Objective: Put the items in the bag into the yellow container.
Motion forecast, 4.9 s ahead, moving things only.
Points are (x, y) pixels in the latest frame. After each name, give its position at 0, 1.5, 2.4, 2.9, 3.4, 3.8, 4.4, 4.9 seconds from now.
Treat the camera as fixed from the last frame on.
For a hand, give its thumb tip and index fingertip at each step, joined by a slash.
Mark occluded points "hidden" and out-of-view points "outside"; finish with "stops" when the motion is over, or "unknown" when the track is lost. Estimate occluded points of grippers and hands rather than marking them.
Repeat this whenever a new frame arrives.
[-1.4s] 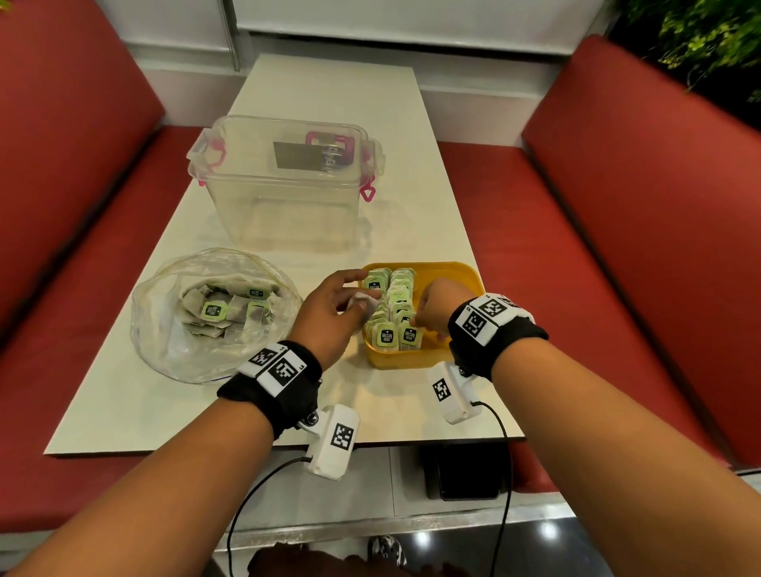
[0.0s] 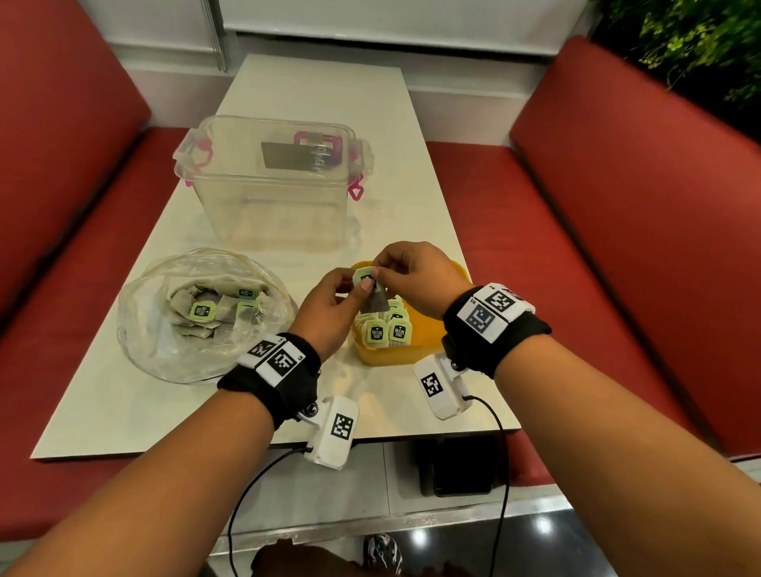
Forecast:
clear plastic bag of tea bags: (204, 314) (204, 314) (204, 314) (199, 316) (204, 327) (217, 308) (197, 306) (188, 306)
green-tagged tea bag: (371, 289) (404, 333) stops
left hand: (366, 277)/(369, 279) (361, 311)/(343, 293) (360, 269)/(348, 246) (195, 323)/(189, 310) (158, 358)/(167, 302) (180, 344)/(188, 278) (184, 333)/(177, 275) (181, 274)/(175, 239)
right hand: (374, 270)/(373, 274) (404, 328)/(408, 326) (372, 286)/(383, 286) (202, 330)/(209, 335) (224, 317)/(218, 301) (226, 304)/(219, 300) (218, 289)/(222, 295) (236, 256)/(243, 261)

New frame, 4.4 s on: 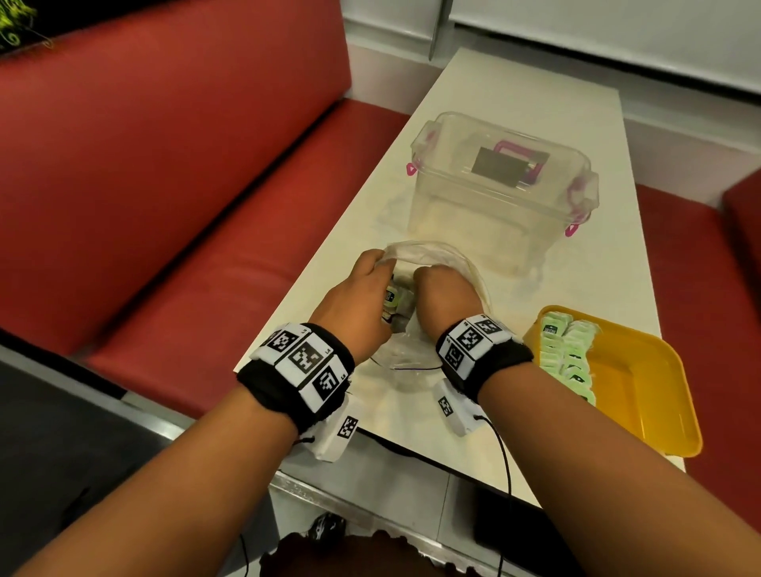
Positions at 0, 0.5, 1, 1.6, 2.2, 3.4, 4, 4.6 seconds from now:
clear plastic bag of tea bags: (416, 305) (438, 317) stops
small stack of green-tagged tea bags: hidden (466, 277) (561, 283) (549, 296) (541, 321) (551, 306) (555, 302) (553, 299)
green-tagged tea bag: hidden hidden hidden (604, 324) (589, 374) (604, 361) stops
left hand: (388, 321)/(398, 265) (421, 272)/(425, 237) (545, 282)/(555, 295) (538, 299)/(555, 255) (546, 337)/(559, 348) (582, 333)/(575, 335) (589, 327)/(588, 328) (573, 325)/(573, 328)
right hand: (420, 287)/(417, 292) (472, 271)/(475, 278) (575, 287)/(567, 289) (608, 317)/(605, 314) (576, 347)/(583, 350) (618, 338)/(600, 340) (629, 319)/(603, 342) (604, 331)/(605, 337)

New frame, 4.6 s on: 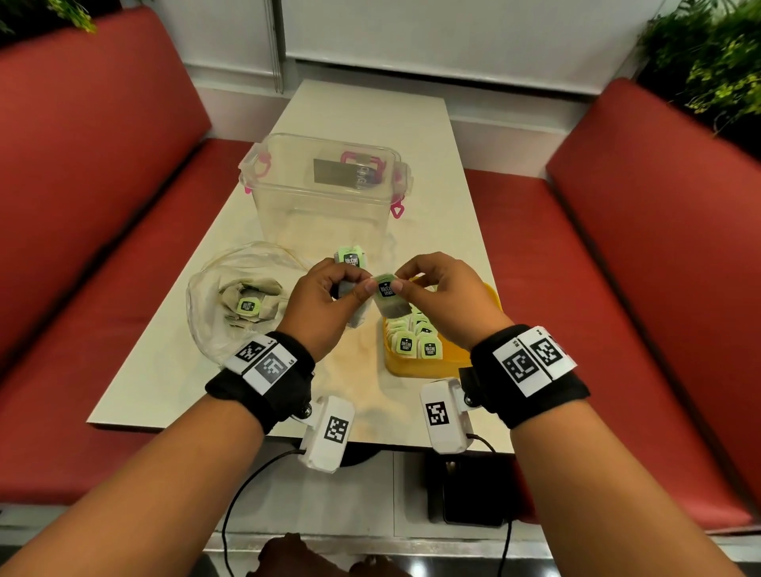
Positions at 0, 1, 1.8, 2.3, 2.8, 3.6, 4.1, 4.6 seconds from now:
small stack of green-tagged tea bags: (351, 263) (378, 300) (390, 314) hidden hidden hidden hidden hidden
green-tagged tea bag: (389, 295) (437, 332) (433, 345) (433, 345) (433, 345) (433, 345) (433, 345) hidden
green-tagged tea bag: hidden hidden hidden (411, 303) (415, 308) (418, 321) (425, 320) (437, 344)
left hand: (373, 280)/(371, 282) (391, 301)/(398, 314) (386, 323)/(380, 314) (386, 324)/(377, 323) (395, 314)/(392, 315) (397, 322)/(403, 324) (405, 319)/(404, 314) (392, 329)/(367, 300)
right hand: (393, 278)/(396, 282) (442, 334)/(451, 336) (418, 308)/(428, 312) (424, 289)/(424, 292) (431, 296)/(427, 294) (424, 304)/(424, 304) (424, 320)/(425, 322) (433, 350)/(432, 342)

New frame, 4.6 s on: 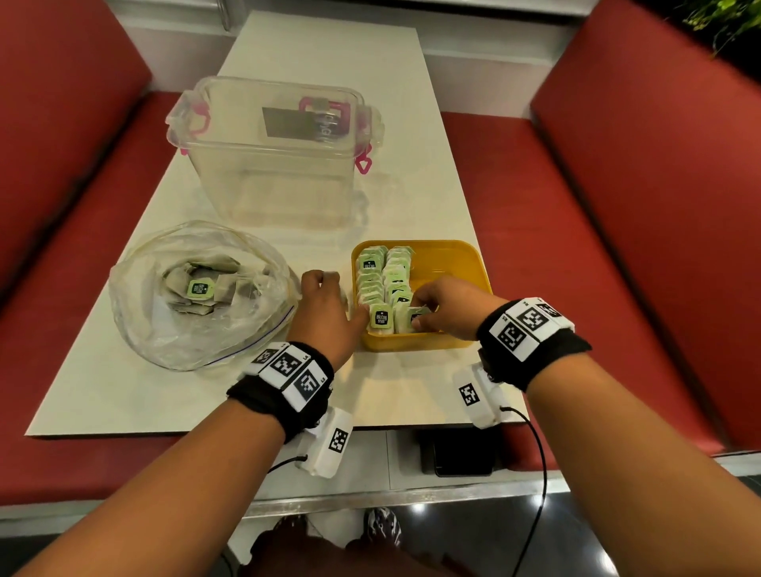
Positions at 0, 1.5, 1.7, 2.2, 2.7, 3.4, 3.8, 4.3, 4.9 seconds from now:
green-tagged tea bag: (413, 318) (411, 304) (401, 305) (401, 313) (402, 322) stops
green-tagged tea bag: hidden hidden hidden hidden hidden (372, 287) (387, 286) (376, 291) (376, 272)
left hand: (364, 303)/(334, 272) (362, 314)/(353, 295) (362, 313)/(352, 293) (361, 302)/(343, 292) (356, 299)/(343, 293) (361, 278)/(346, 255) (369, 304)/(376, 294) (371, 271)/(367, 268) (371, 283)/(366, 262)
right hand: (411, 322)/(410, 313) (404, 328)/(423, 285) (396, 322)/(411, 291) (418, 313)/(411, 298) (418, 297)/(408, 296) (376, 268)/(377, 271) (395, 275)/(395, 276) (380, 280)/(382, 279) (396, 266)/(395, 266)

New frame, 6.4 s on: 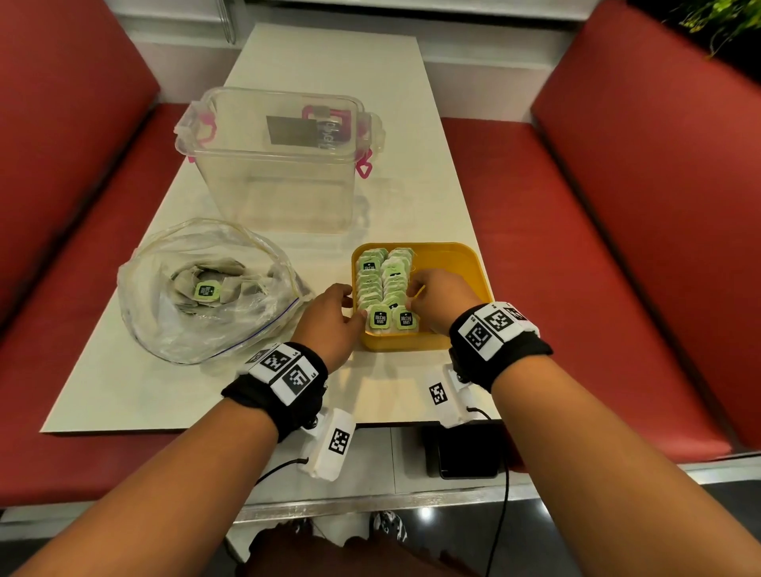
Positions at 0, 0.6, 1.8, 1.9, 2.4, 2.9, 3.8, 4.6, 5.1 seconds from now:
clear plastic bag of tea bags: (212, 290) (212, 290) (212, 290) (212, 290) (169, 300) (210, 321) (204, 324) (192, 324) (171, 301)
left hand: (365, 305)/(354, 288) (366, 305)/(355, 289) (312, 253)/(309, 231) (260, 247)/(260, 233) (171, 305)/(167, 278) (206, 347)/(186, 309) (208, 369)/(187, 310) (175, 345)/(177, 304) (153, 253)/(156, 259)
right hand: (410, 302)/(408, 300) (405, 293)/(397, 294) (372, 264)/(387, 277) (332, 259)/(345, 263) (192, 296)/(203, 302) (243, 331)/(239, 285) (208, 375)/(200, 315) (213, 321)/(213, 328) (214, 273)/(219, 286)

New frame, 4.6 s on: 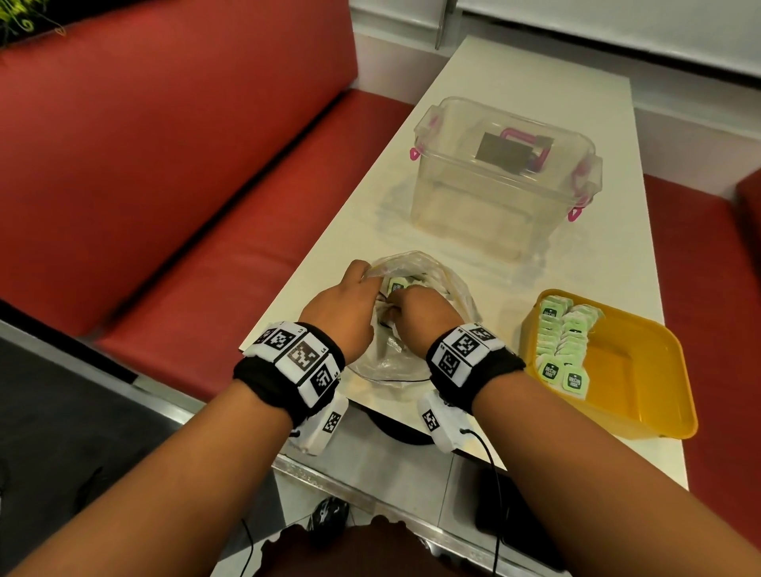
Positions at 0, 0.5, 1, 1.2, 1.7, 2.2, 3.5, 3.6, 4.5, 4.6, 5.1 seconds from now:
clear plastic bag of tea bags: (404, 316) (425, 302) stops
handful of green-tagged tea bags: hidden (425, 281) (492, 250) (504, 267) (493, 275) (463, 268) (481, 280) (483, 277) (529, 310) (530, 315) (526, 317)
green-tagged tea bag: hidden hidden hidden hidden hidden (504, 313) (536, 316) (522, 307) (598, 364) (596, 379) (580, 381)
left hand: (363, 322)/(375, 287) (400, 244)/(392, 247) (447, 216)/(443, 249) (488, 214)/(516, 263) (498, 271)/(509, 270) (468, 274)/(477, 259) (491, 289)/(493, 286) (495, 283)/(494, 282) (540, 320)/(549, 315) (540, 326)/(548, 320) (534, 329)/(546, 324)
right hand: (395, 311)/(389, 317) (432, 276)/(427, 287) (510, 244)/(503, 256) (512, 256)/(501, 258) (497, 292)/(524, 281) (513, 299)/(513, 302) (547, 268)/(538, 285) (527, 287)/(531, 297) (609, 342)/(603, 344) (604, 359)/(593, 359) (586, 367)/(577, 367)

